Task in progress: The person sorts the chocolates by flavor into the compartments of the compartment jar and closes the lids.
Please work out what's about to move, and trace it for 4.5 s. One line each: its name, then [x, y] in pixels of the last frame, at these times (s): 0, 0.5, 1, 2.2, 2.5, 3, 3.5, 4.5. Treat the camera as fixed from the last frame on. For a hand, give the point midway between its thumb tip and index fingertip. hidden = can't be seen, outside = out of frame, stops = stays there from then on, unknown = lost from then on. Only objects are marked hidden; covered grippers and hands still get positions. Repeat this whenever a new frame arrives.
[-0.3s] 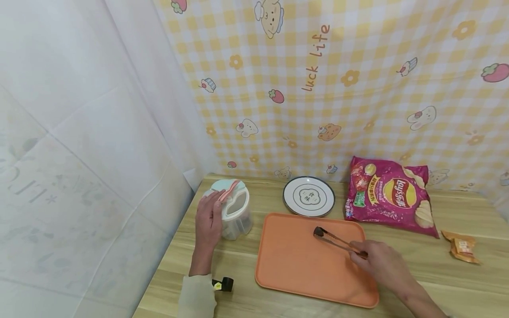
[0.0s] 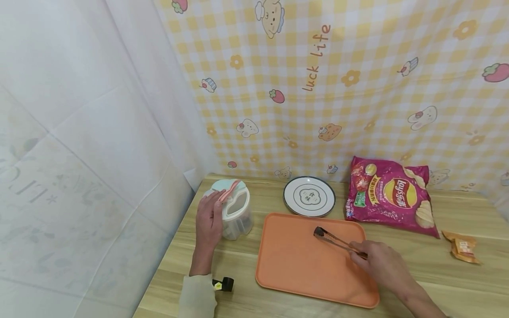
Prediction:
metal tongs: [350, 246] [350, 246] [349, 246] [310, 223] [294, 220] [274, 216] [271, 216] [269, 216]
dark chocolate piece: [319, 231] [319, 231] [319, 230] [278, 204] [261, 202] [241, 200] [238, 201] hidden
right hand: [348, 253] [349, 253] [349, 252] [308, 226] [292, 223] [271, 220] [267, 221] [267, 223]

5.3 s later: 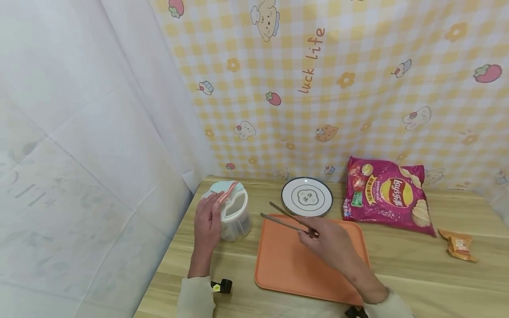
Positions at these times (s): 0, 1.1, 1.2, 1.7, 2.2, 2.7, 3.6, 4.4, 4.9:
metal tongs: [300, 225] [364, 247] [365, 248] [367, 250] [368, 251] [369, 250] [374, 254] stops
right hand: [296, 226] [362, 253] [363, 254] [366, 256] [369, 258] [369, 257] [344, 229] [256, 197] [237, 185]

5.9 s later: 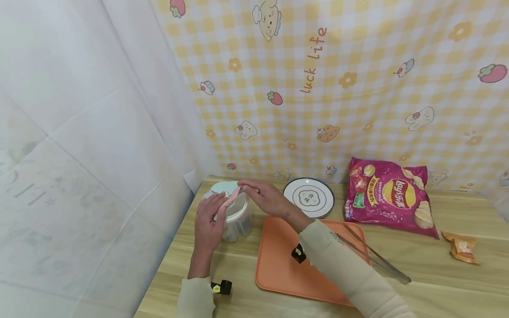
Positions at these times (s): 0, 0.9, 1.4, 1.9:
right hand: [238, 186] [235, 196] stops

